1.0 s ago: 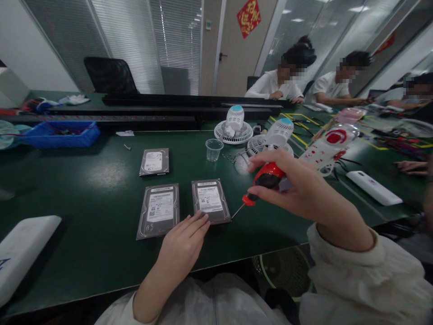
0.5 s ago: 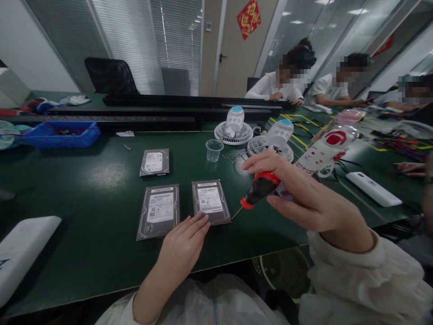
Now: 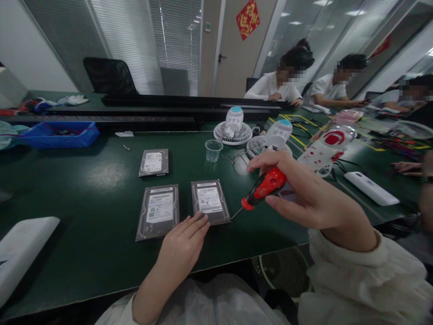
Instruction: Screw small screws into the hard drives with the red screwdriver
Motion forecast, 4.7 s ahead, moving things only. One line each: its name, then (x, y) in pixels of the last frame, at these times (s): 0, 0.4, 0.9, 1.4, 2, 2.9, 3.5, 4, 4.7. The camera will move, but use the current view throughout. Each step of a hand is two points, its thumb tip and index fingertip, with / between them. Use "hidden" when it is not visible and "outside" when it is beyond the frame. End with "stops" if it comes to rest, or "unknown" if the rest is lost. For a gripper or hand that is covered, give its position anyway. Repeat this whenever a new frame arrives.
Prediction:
red and black screwdriver: (262, 189) (263, 189) (263, 189) (263, 191) (261, 189) (263, 191) (292, 176) (261, 205) (247, 209)
right hand: (259, 196)/(249, 173) (249, 198)/(251, 174) (248, 198)/(253, 179) (251, 200)/(254, 180) (254, 195)/(249, 177) (259, 200)/(249, 176) (282, 176)/(298, 169) (260, 209)/(266, 212) (258, 196)/(261, 195)

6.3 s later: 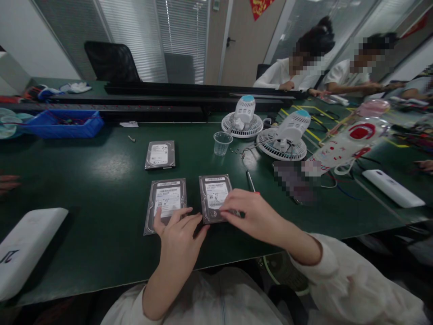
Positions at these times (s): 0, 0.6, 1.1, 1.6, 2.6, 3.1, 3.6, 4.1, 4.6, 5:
red and black screwdriver: (251, 183) (251, 183) (251, 183) (251, 183) (251, 183) (251, 183) (251, 183) (251, 183) (259, 207) (263, 207)
right hand: (222, 208)/(219, 211) (207, 223)/(208, 226) (207, 222)/(207, 226) (207, 223)/(207, 226) (207, 222)/(206, 228) (206, 221)/(206, 228) (207, 222)/(206, 229) (222, 216)/(219, 218) (251, 216)/(260, 205) (262, 214)/(265, 209)

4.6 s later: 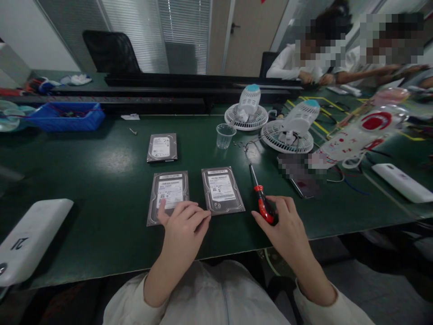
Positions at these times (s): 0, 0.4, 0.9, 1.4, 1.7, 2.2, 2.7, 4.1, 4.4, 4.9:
red and black screwdriver: (262, 200) (267, 200) (309, 179) (324, 169) (254, 178) (246, 178) (247, 178) (254, 175) (258, 175) (252, 180)
right hand: (255, 209)/(264, 198) (266, 208)/(270, 202) (311, 186)/(321, 178) (343, 164)/(355, 134) (265, 179)/(258, 159) (254, 180)/(247, 161) (254, 183)/(248, 163) (263, 178)/(258, 159) (266, 177)/(264, 158) (260, 186)/(257, 168)

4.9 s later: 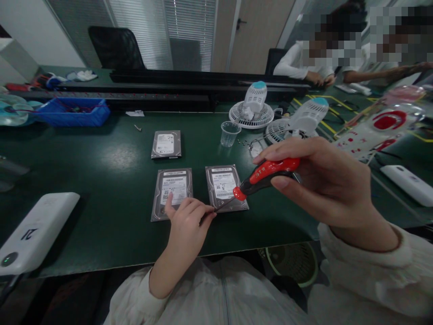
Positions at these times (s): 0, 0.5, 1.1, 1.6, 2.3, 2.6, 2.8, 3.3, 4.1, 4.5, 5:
red and black screwdriver: (260, 177) (256, 177) (250, 180) (237, 179) (247, 173) (249, 172) (246, 173) (248, 172) (246, 174) (252, 175) (251, 175)
right hand: (268, 184)/(267, 165) (265, 184)/(264, 168) (257, 191)/(249, 173) (242, 189)/(224, 171) (245, 178)/(239, 162) (241, 182)/(236, 156) (250, 181)/(235, 158) (254, 174)/(238, 155) (241, 181)/(237, 158) (244, 180)/(257, 174) (252, 185)/(248, 167)

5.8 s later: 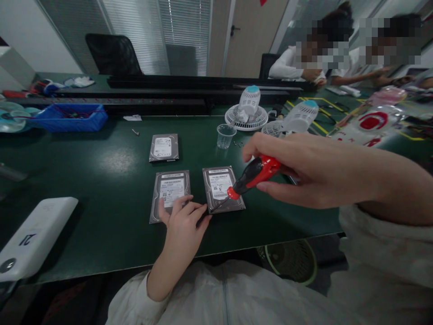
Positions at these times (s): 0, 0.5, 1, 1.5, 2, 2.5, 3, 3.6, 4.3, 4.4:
red and black screwdriver: (250, 177) (246, 175) (252, 175) (245, 182) (245, 182) (249, 181) (249, 181) (240, 180) (244, 179) (243, 183)
right hand: (254, 185)/(251, 171) (240, 178)/(242, 168) (240, 181)/(263, 173) (251, 188)/(243, 186) (244, 192)/(246, 178) (238, 191)/(249, 173) (256, 187)/(251, 171) (240, 194)/(236, 175) (237, 190)/(236, 181) (237, 196)/(242, 185)

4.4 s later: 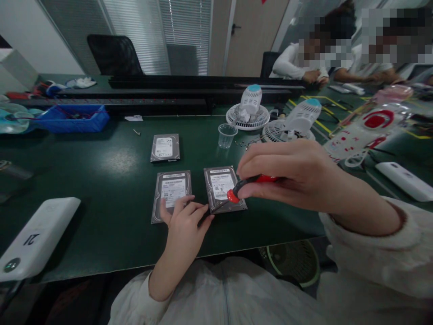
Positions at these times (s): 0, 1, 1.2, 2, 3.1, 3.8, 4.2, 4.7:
right hand: (240, 197)/(245, 186) (258, 194)/(240, 177) (238, 189)/(238, 168) (246, 193)/(245, 173) (244, 198)/(250, 175) (235, 183)/(242, 173) (237, 197)/(241, 188) (243, 190)/(250, 173)

